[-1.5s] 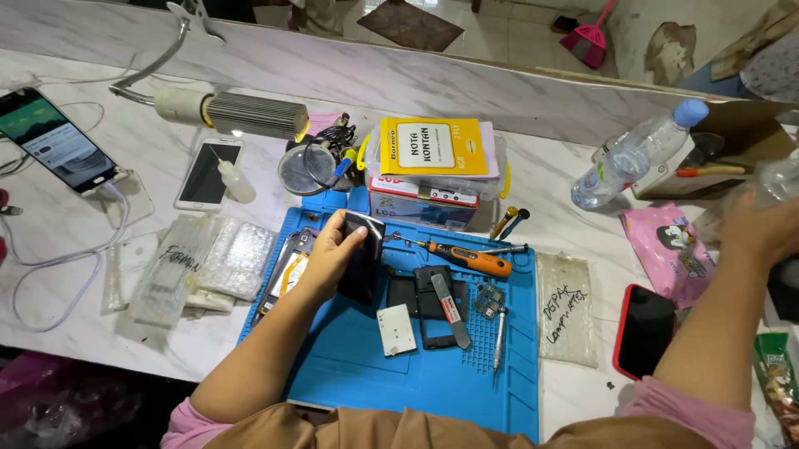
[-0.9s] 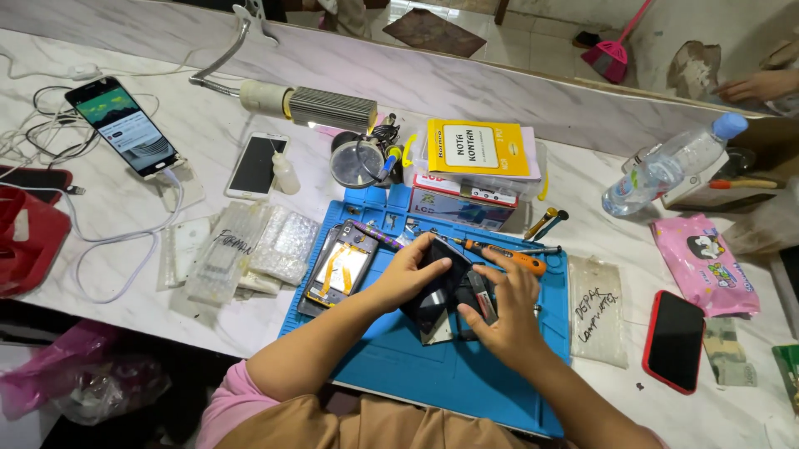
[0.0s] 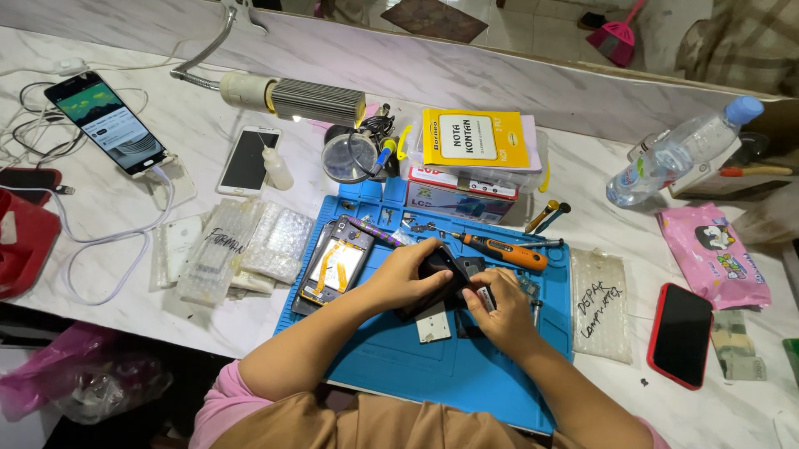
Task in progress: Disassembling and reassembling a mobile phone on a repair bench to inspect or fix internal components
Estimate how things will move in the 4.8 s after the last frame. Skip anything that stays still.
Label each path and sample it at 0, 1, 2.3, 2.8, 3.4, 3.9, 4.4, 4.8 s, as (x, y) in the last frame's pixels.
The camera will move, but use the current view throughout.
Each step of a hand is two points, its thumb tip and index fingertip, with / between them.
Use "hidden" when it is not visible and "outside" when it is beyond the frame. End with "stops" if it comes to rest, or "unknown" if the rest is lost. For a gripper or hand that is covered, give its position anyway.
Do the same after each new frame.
black phone display assembly: (437, 281) (437, 280) (436, 280) (433, 267) (439, 251) (457, 263) (461, 275) (450, 294)
metal pry tool with red label: (486, 297) (485, 298) (484, 298) (484, 298) (492, 290) (522, 287) (506, 297) (476, 278)
left hand: (449, 276)/(448, 253) (451, 278)/(449, 255) (450, 278)/(448, 255) (429, 245)/(432, 235) (430, 239)/(429, 235) (435, 251)/(435, 248) (445, 266)/(442, 263) (448, 270)/(442, 266)
right hand: (467, 291)/(473, 282) (467, 292)/(473, 284) (467, 292)/(473, 285) (506, 266)/(506, 261) (485, 298)/(490, 277) (508, 271)/(511, 280) (498, 275)/(494, 271) (488, 282)/(488, 269)

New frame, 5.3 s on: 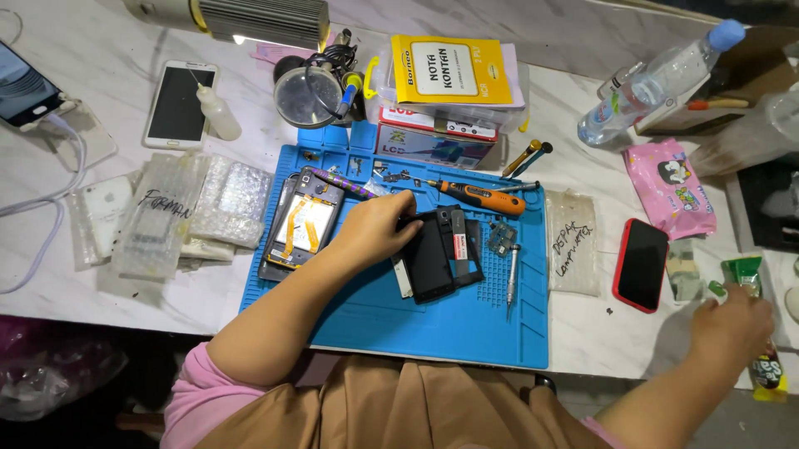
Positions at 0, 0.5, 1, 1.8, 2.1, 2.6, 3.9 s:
small green wrapper: (717, 288) hidden hidden (478, 238) (464, 243) (466, 253) (469, 265)
left hand: (417, 225)/(407, 216) (413, 226)/(404, 216) (412, 228)/(404, 217) (438, 236)/(439, 220) (456, 245)/(460, 229) (462, 249)/(467, 236) (465, 253)/(468, 247)
right hand: (716, 301)/(734, 287) (691, 294)/(710, 271) (717, 298)/(717, 286) (485, 253)/(484, 227) (470, 257)/(468, 235) (470, 267)/(469, 248) (473, 277)/(478, 268)

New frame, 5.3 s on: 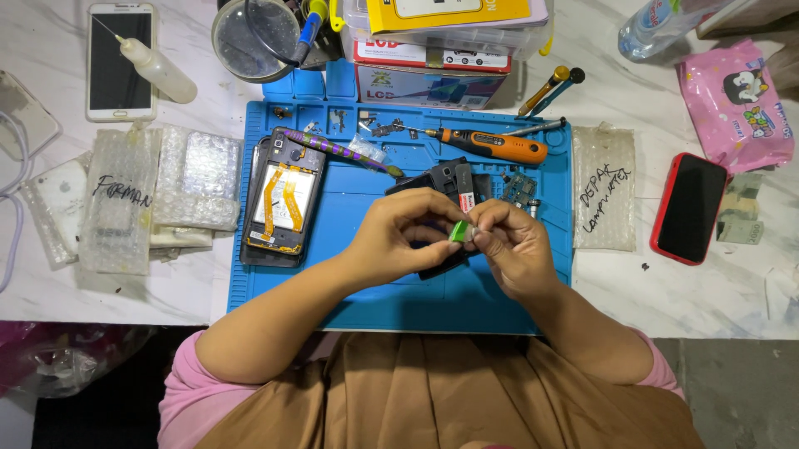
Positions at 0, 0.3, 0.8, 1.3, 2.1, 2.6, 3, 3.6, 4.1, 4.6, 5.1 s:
small green wrapper: (459, 232) (462, 231) (467, 232) (471, 223) (471, 219) (471, 216) (468, 222) (481, 332) (479, 331) (469, 235) (465, 228)
left hand: (458, 243)/(460, 219) (455, 243)/(465, 217) (458, 245)/(465, 216) (460, 231)/(470, 208) (455, 224)/(466, 217) (458, 227)/(461, 206) (460, 235)/(461, 211) (451, 344)/(470, 319) (452, 340)/(470, 318) (460, 245)/(461, 229) (456, 237)/(459, 222)
right hand: (473, 233)/(483, 235) (479, 237)/(488, 241) (486, 237)/(494, 238) (486, 223)/(494, 229) (489, 219)/(497, 223) (490, 215)/(499, 217) (487, 216)/(496, 218) (503, 323)/(504, 320) (491, 326)/(499, 323) (481, 231)/(488, 231) (481, 233)/(489, 232)

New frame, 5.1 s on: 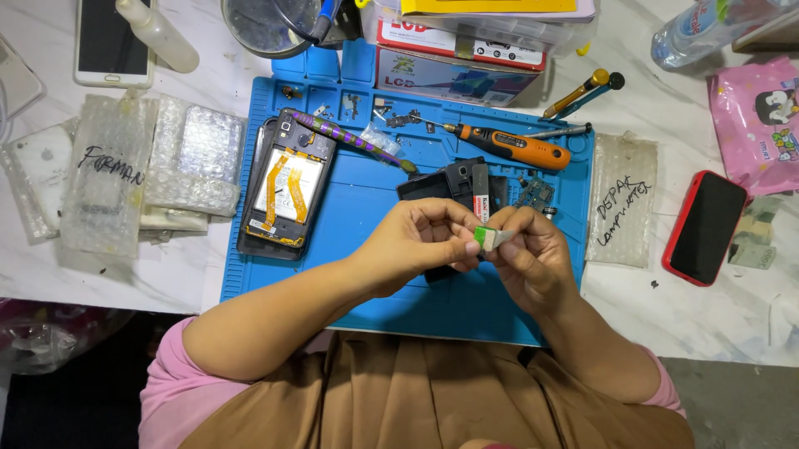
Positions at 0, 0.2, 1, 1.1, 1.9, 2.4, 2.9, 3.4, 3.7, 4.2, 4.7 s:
small green wrapper: (487, 237) (485, 237) (478, 353) (480, 355) (494, 258) (484, 238) (481, 226) (540, 209) (739, 220) outside (795, 258)
left hand: (479, 248)/(481, 231) (477, 249)/(480, 233) (446, 367)/(465, 343) (450, 368)/(468, 347) (482, 270)/(485, 257) (478, 250)/(476, 239) (479, 237)/(475, 222) (450, 194)/(463, 160) (415, 154)/(427, 114) (406, 164)/(424, 132) (426, 168)/(433, 129)
right hand: (503, 244)/(511, 243) (503, 245)/(510, 244) (518, 324)/(510, 306) (512, 319)/(507, 302) (510, 256)/(503, 246) (490, 241)/(496, 230) (487, 227)/(490, 220) (535, 211)/(548, 205) (738, 224)/(752, 226) (794, 300)/outside (787, 266)/outside

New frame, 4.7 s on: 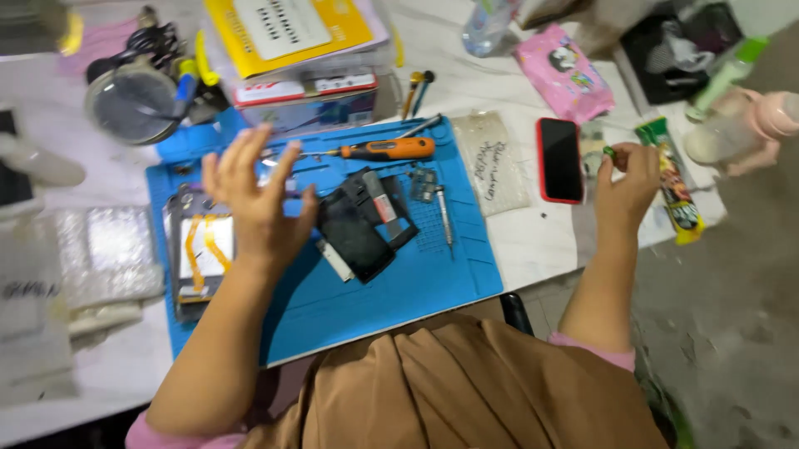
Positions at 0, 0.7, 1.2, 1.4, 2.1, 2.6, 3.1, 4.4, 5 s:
black phone display assembly: (355, 236) (355, 236) (355, 236) (355, 236) (355, 236) (355, 236) (352, 241) (308, 255) (276, 206)
small green wrapper: (612, 153) (231, 373) outside hidden hidden hidden hidden hidden hidden
black plastic phone midframe: (380, 208) (380, 208) (380, 208) (380, 208) (380, 208) (380, 208) (380, 208) (380, 208) (356, 207)
left hand: (310, 182)/(297, 148) (322, 356)/(320, 364) outside outside outside (286, 204)/(321, 189) (343, 238)/(325, 194) (217, 188)/(281, 174) (209, 189)/(246, 153)
right hand: (611, 161)/(614, 152) (351, 334)/(357, 334) (390, 250)/(400, 237) (392, 246)/(396, 240) (410, 224)/(430, 182) (406, 187)/(408, 175) (374, 215)/(373, 179) (354, 266)/(339, 257) (363, 241)/(357, 199)

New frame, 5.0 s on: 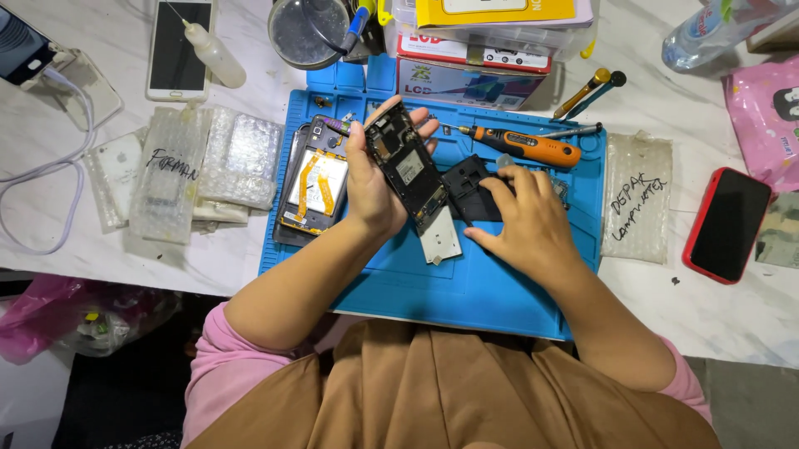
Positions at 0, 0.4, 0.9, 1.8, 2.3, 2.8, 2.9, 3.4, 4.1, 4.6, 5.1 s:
black phone display assembly: (406, 162) (396, 154) (351, 124) (370, 130) (392, 146) (385, 143) (387, 143) (387, 144) (400, 158) (398, 156) (395, 151)
black plastic phone midframe: (476, 190) (501, 176) (555, 148) (540, 154) (512, 162) (478, 185) (477, 187) (473, 185) (483, 189) stops
left hand: (355, 124)/(400, 99) (340, 120)/(371, 93) (268, 110)/(312, 66) (320, 102)/(340, 66) (348, 112)/(373, 83) (341, 111)/(364, 79) (342, 111)/(366, 79) (345, 110)/(370, 81) (355, 111)/(404, 101) (350, 109)/(403, 101) (345, 106)/(391, 95)
right hand: (472, 228)/(486, 182) (492, 210)/(509, 172) (557, 174)/(563, 146) (538, 183)/(550, 153) (501, 197)/(513, 168) (482, 218)/(480, 192) (481, 220)/(477, 194) (458, 237)/(455, 221) (439, 261)/(429, 226) (440, 256)/(442, 250) (440, 249)/(445, 237)

